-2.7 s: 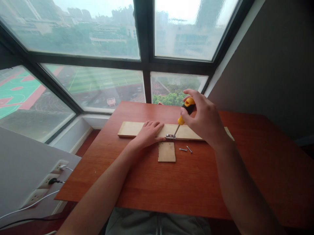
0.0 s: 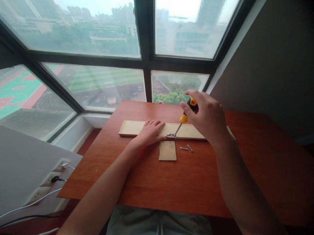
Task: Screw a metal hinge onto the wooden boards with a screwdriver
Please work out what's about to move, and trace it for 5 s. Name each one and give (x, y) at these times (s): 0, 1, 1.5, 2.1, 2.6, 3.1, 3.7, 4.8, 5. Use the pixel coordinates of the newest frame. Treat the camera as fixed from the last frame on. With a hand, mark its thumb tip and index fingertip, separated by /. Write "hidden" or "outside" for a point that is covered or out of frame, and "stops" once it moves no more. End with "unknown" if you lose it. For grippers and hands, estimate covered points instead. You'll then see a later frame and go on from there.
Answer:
right hand: (185, 105)/(184, 94) (189, 109)/(185, 98) (191, 110)/(184, 99) (185, 110)/(183, 95) (181, 105)/(180, 99) (179, 106)/(181, 104) (181, 106)/(182, 104) (182, 111)/(178, 105) (179, 103)/(181, 103)

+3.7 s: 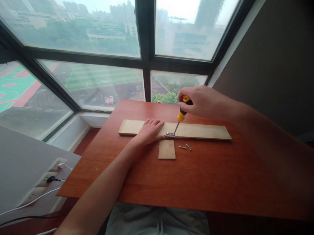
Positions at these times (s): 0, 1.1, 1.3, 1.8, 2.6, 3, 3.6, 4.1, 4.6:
yellow and black screwdriver: (182, 114) (182, 115) (183, 114) (183, 115) (185, 115) (191, 110) (182, 125) (210, 133) (216, 132)
right hand: (181, 106)/(181, 104) (182, 110)/(177, 105) (179, 103)/(180, 103) (180, 105)/(179, 103) (181, 106)/(181, 98) (196, 100)/(189, 93) (175, 126)/(180, 128) (174, 133)/(177, 134) (179, 131)/(178, 132)

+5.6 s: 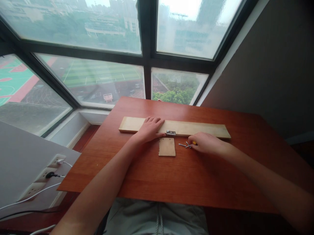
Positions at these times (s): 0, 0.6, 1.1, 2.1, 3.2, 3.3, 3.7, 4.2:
yellow and black screwdriver: (196, 142) (207, 128) (186, 113) (181, 112) (174, 112) stops
right hand: (192, 145)/(191, 147) (191, 118)/(186, 114) (190, 91)/(188, 93) (181, 92)/(180, 94) (167, 100)/(173, 94) (167, 101)/(175, 96) (173, 106)/(172, 105) (169, 104)/(167, 100)

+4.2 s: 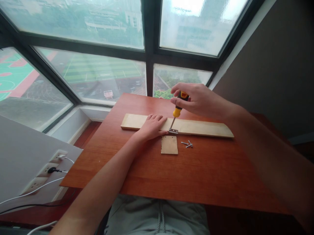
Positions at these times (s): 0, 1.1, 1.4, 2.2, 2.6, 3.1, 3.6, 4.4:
right hand: (174, 101)/(171, 97) (175, 100)/(175, 99) (178, 104)/(172, 96) (179, 102)/(174, 96) (179, 104)/(172, 93) (179, 102)/(175, 94) (176, 102)/(175, 96) (182, 104)/(177, 97)

